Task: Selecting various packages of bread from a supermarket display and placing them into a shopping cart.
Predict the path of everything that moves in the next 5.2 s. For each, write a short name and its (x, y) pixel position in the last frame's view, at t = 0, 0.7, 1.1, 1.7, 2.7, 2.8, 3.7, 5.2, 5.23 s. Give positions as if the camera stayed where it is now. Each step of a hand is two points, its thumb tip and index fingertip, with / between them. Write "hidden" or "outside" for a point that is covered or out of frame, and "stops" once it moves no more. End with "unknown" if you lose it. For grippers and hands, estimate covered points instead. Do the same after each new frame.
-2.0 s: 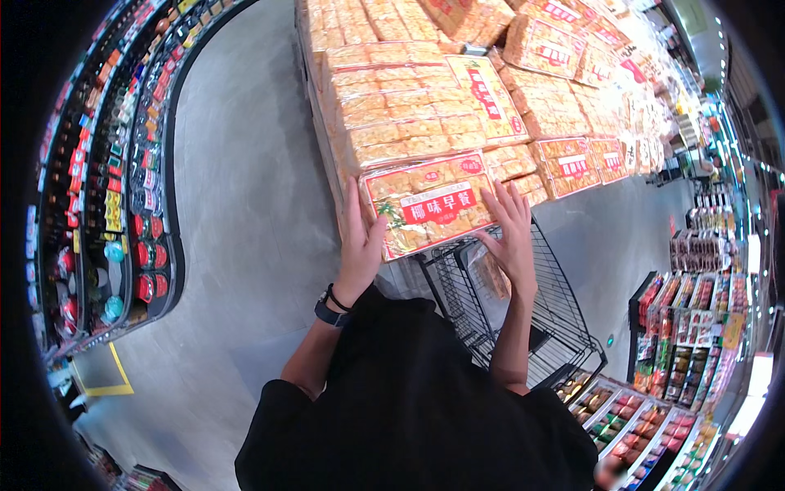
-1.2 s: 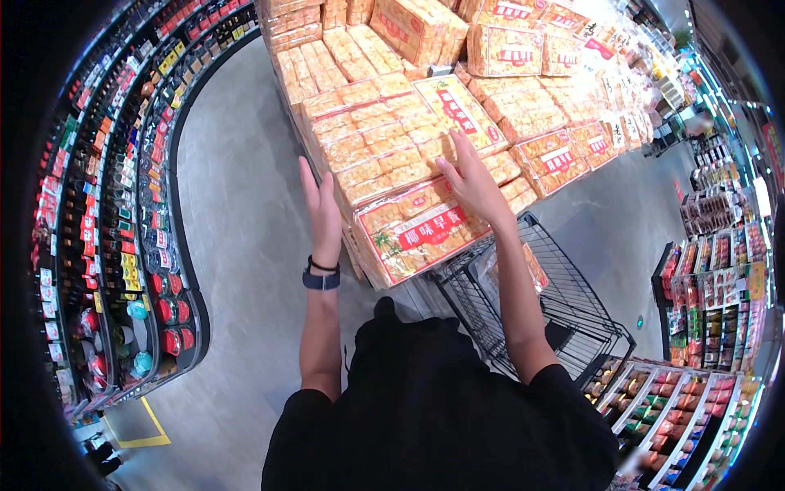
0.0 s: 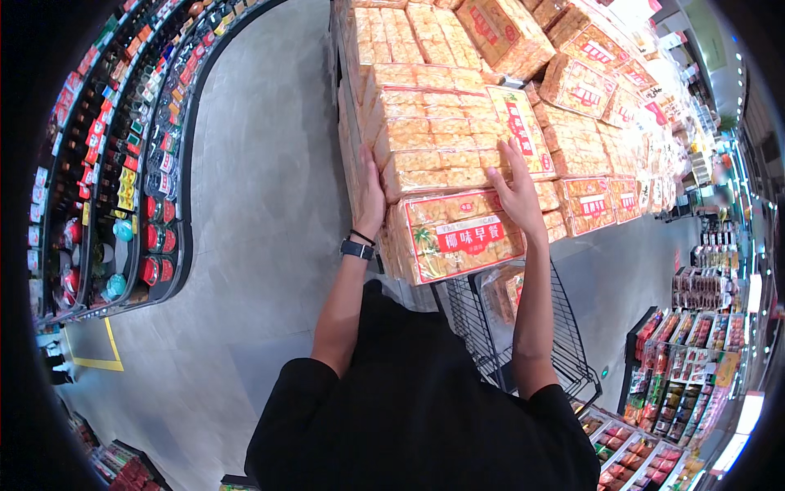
red-labeled coconut bread package: (510, 292) (510, 292) (510, 292) (510, 292) (510, 292) (510, 292) (510, 292) (582, 335) (592, 339)
right hand: (489, 170)/(502, 144) (486, 168)/(499, 144) (485, 169)/(499, 142) (510, 245)/(518, 219) (547, 293)/(550, 283) (542, 301)/(544, 291) (503, 332)/(503, 327) (545, 353)/(543, 350) (551, 356)/(549, 353)

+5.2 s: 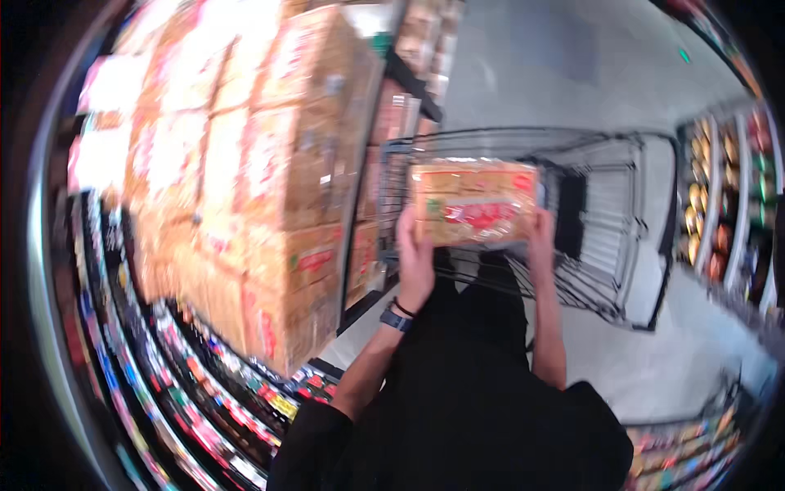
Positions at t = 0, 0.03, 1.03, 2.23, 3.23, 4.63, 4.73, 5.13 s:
red-labeled coconut bread package: (475, 205) (477, 207) (267, 349) (215, 318) stops
red-labeled coconut bread package: hidden hidden hidden (376, 255) (376, 255) (469, 179) (471, 181) (483, 177)
left hand: (426, 235)/(411, 212) (424, 241)/(408, 215) (251, 381)/(233, 361) (197, 310)/(195, 295) (198, 321)/(197, 308) (403, 338)/(401, 324) (410, 333)/(408, 320) (419, 311)/(416, 299)
right hand: (525, 217)/(526, 210) (529, 219)/(530, 211) (344, 369)/(346, 324) (246, 356)/(244, 337) (256, 372)/(248, 343) (492, 184)/(492, 186) (496, 186)/(492, 185) (492, 178)/(501, 166)

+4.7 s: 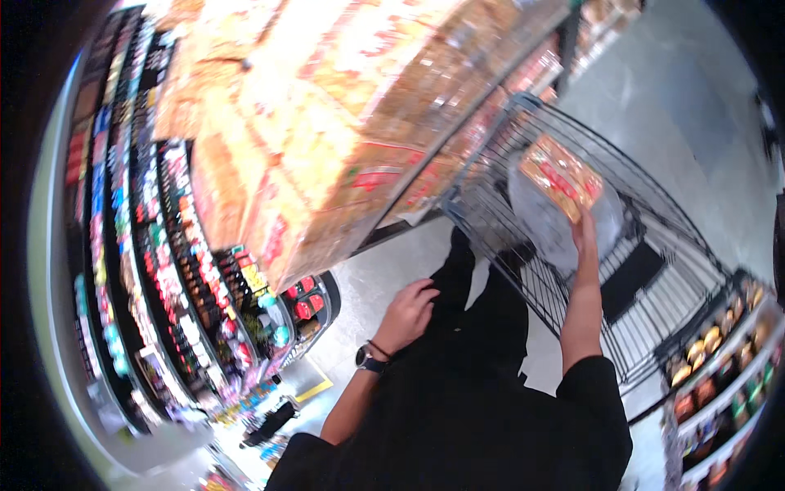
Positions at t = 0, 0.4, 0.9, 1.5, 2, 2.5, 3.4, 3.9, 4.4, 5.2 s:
red-labeled coconut bread package: (561, 178) (576, 191) (612, 271) (267, 258) (259, 239) stops
red-labeled coconut bread package: hidden (531, 185) (531, 185) (531, 185) (531, 185) (531, 185) (555, 175) (551, 179) (547, 179) (585, 238)
left hand: (429, 305)/(435, 292) (453, 291)/(457, 276) (488, 261)/(497, 225) (272, 300)/(250, 274) (245, 280)/(244, 255) (233, 288)/(221, 281) (432, 297)/(441, 289) (459, 297)/(467, 285) (466, 299)/(472, 287) (429, 313)/(444, 283)
right hand: (582, 201)/(577, 196) (591, 197)/(603, 191) (644, 300)/(672, 279) (303, 204)/(316, 162) (283, 205)/(291, 163) (281, 212)/(278, 164) (580, 193)/(581, 198) (579, 179)/(579, 188) (577, 188)/(573, 191) (595, 250)/(618, 231)

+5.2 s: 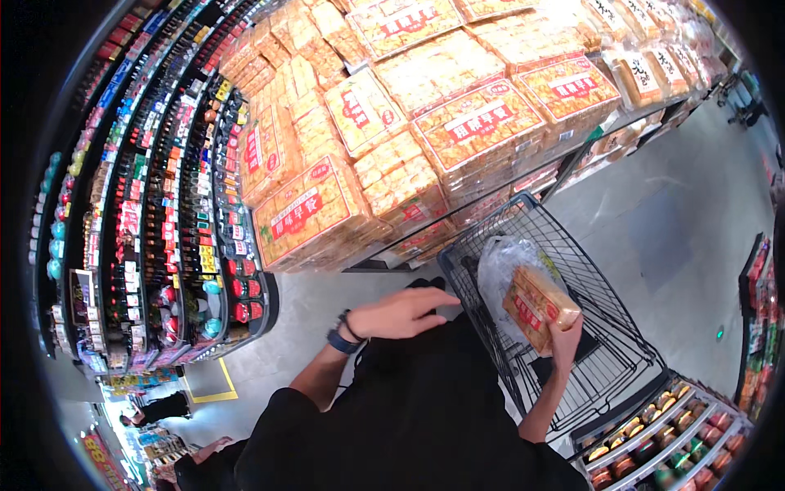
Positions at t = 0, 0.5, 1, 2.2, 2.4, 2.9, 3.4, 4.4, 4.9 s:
red-labeled coconut bread package: (540, 309) (555, 240) (324, 96) (314, 111) (310, 114) (305, 119) (340, 112) (377, 87) (357, 96)
left hand: (441, 321)/(456, 301) (275, 167)/(314, 133) (272, 49)/(305, 55) (278, 75)/(304, 76) (268, 76)/(295, 76) (276, 69)/(298, 73) (312, 87)/(320, 82) (314, 85)/(324, 68) (312, 69)/(323, 64)
right hand: (549, 315)/(568, 306) (608, 323)/(623, 285) (326, 110)/(358, 89) (318, 168)/(329, 147) (317, 171)/(331, 148) (279, 175)/(304, 123) (349, 116)/(361, 127) (410, 65)/(419, 69) (372, 82)/(405, 70)

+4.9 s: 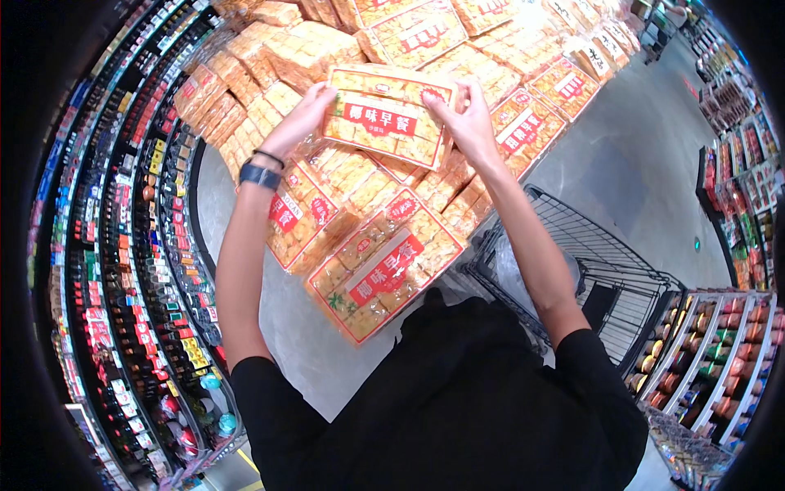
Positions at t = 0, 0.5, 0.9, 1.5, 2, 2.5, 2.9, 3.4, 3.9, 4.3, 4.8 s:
left hand: (336, 88)/(332, 86) (362, 104)/(360, 95) (310, 154)/(316, 133) (287, 307)/(283, 281) (315, 309)/(303, 284) (284, 298)/(274, 279) (283, 282)/(299, 256) (286, 290)/(296, 265) (355, 334)/(364, 329) (433, 314)/(440, 307) (473, 345)/(480, 337)
right hand: (427, 99)/(448, 86) (433, 148)/(452, 130) (433, 178)/(446, 129) (419, 158)/(426, 119) (432, 268)/(428, 209) (438, 268)/(437, 206) (438, 280)/(435, 215) (443, 282)/(454, 215) (558, 333)/(568, 324) (547, 342)/(550, 336) (597, 334)/(602, 321)

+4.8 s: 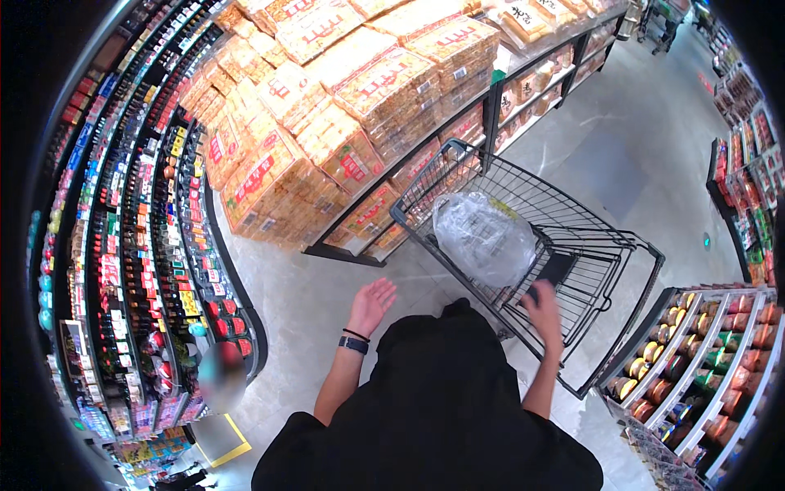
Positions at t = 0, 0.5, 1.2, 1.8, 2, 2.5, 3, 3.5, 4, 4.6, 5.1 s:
black wire shopping cart: (527, 255) (527, 255) (531, 260) (531, 268) (529, 263) (510, 270) (479, 277) (508, 265) (547, 241) (579, 214) (583, 210)
left hand: (371, 283)/(384, 279) (411, 355)/(421, 348) (498, 347)/(505, 341) (645, 306)/(639, 289) (642, 309)/(636, 290) (596, 219)/(579, 212) (554, 223)/(540, 220) (573, 217)/(560, 220) (578, 161)/(567, 159) (604, 139)/(592, 133) (608, 136)/(598, 131)
right hand: (526, 299)/(536, 285) (611, 316)/(631, 301) (617, 313)/(629, 299) (642, 318)/(633, 313) (660, 284)/(653, 280) (670, 212)/(665, 209) (651, 168)/(645, 167) (647, 126)/(643, 125) (615, 97)/(611, 99) (592, 85)/(588, 88) (610, 81)/(607, 87)

